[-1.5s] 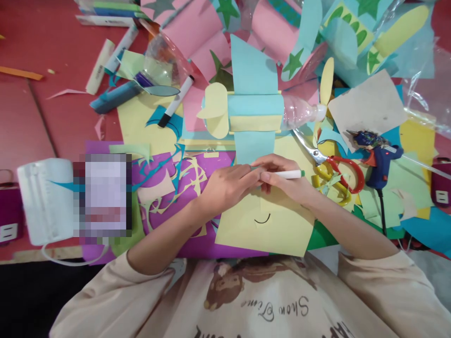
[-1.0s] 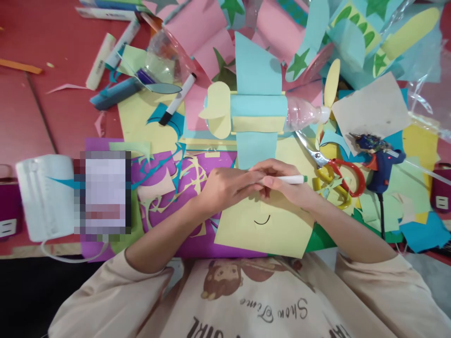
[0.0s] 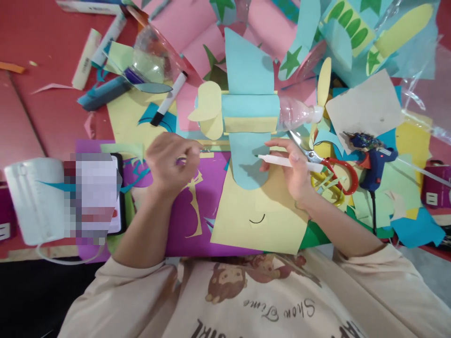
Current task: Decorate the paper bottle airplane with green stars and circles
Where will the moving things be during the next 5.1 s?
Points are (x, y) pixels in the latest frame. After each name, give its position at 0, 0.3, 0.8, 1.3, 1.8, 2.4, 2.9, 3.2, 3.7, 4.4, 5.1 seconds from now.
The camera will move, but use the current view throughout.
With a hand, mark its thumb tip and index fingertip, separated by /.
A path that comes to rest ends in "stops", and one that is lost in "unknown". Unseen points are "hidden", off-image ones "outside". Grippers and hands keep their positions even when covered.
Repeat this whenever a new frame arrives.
white marker with green tip: (289, 162) (281, 167) (289, 166) (300, 156) (283, 161) (261, 166) (259, 168) (264, 167) (279, 161) (292, 156) (299, 156)
paper and bottle airplane: (251, 112) (251, 112) (253, 134) (249, 126) (249, 126) (248, 128) (249, 128) (248, 128) (249, 128) (249, 128) (249, 122)
left hand: (195, 146)/(202, 155) (228, 157)/(232, 158) (246, 173)/(247, 150) (240, 169)/(242, 145) (238, 173)/(241, 146) (237, 174)/(241, 148) (237, 174)/(242, 147) (238, 175)/(241, 147) (238, 175)/(240, 149) (237, 175)/(240, 149) (239, 172)/(242, 143)
right hand: (288, 151)/(267, 147) (282, 155)/(261, 152) (282, 153)/(260, 157) (292, 144)/(281, 159) (265, 159)/(264, 160) (243, 168)/(246, 169) (243, 171)/(244, 173) (248, 169)/(250, 172) (264, 161)/(268, 168) (274, 157)/(281, 166) (286, 149)/(282, 154)

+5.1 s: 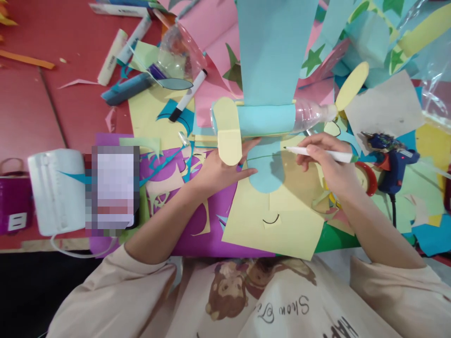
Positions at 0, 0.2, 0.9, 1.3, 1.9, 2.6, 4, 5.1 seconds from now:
white marker with green tip: (319, 153) (316, 163) (312, 168) (303, 176) (293, 193) (287, 203) (287, 161) (288, 169)
right hand: (306, 146)/(302, 151) (299, 156)/(297, 159) (293, 163)/(293, 167) (288, 175)/(286, 175) (278, 193)/(275, 191) (272, 197)/(268, 202) (281, 165)/(271, 150) (280, 169)/(269, 163)

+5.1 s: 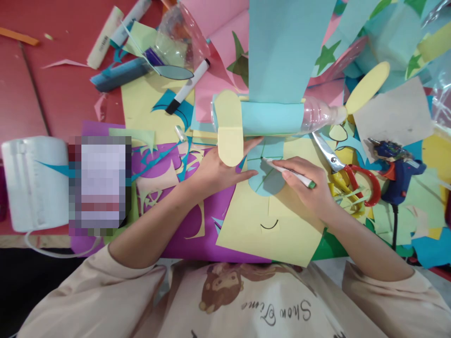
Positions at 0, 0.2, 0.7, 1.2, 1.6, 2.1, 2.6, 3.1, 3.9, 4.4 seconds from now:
white marker with green tip: (291, 174) (292, 176) (291, 183) (289, 193) (292, 190) (295, 163) (292, 163) (297, 173) (310, 189) (315, 192)
right hand: (282, 173)/(271, 166) (283, 174)/(271, 169) (280, 181)/(269, 180) (280, 190)/(269, 193) (284, 187)/(272, 193) (288, 167)/(280, 154) (286, 167)/(278, 155) (290, 171)/(281, 167) (305, 182)/(311, 199) (309, 184)/(312, 200)

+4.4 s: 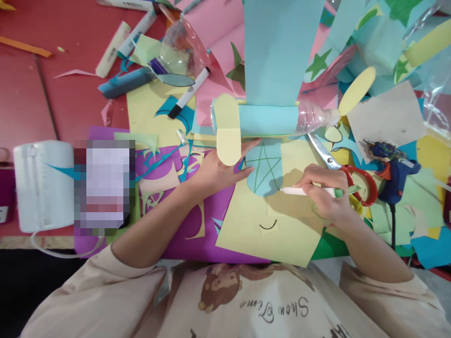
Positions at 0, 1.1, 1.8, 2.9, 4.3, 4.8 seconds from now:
white marker with green tip: (311, 192) (274, 176) (289, 184) (317, 187) (296, 164) (292, 175)
paper and bottle airplane: (268, 118) (269, 120) (268, 119) (268, 119) (268, 109) (267, 110)
right hand: (305, 184)/(309, 199) (268, 178)/(259, 171) (282, 183)/(276, 186) (314, 179)/(309, 193) (278, 163)/(272, 161) (271, 173)/(273, 176)

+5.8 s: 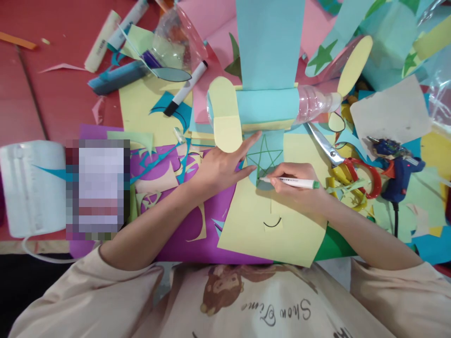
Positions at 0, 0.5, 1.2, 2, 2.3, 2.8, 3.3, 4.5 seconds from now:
white marker with green tip: (291, 182) (297, 175) (292, 177) (297, 172) (295, 173) (294, 178) stops
right hand: (272, 182)/(274, 188) (276, 171)/(276, 178) (272, 175)/(275, 179) (276, 169)/(272, 171) (270, 173)/(274, 175) (269, 177)/(277, 182) (269, 181)/(276, 187) (270, 176)/(278, 182)

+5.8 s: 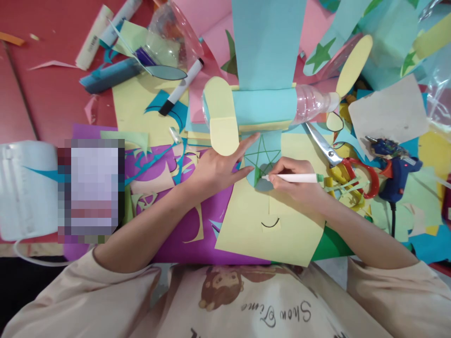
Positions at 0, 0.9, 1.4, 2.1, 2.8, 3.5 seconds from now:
white marker with green tip: (295, 177) (295, 176) (303, 167) (292, 164) stops
right hand: (269, 180)/(277, 184) (270, 175)/(281, 181) (281, 160)/(279, 165) (267, 163)/(284, 173) (269, 162)/(285, 171) (269, 165)/(288, 171)

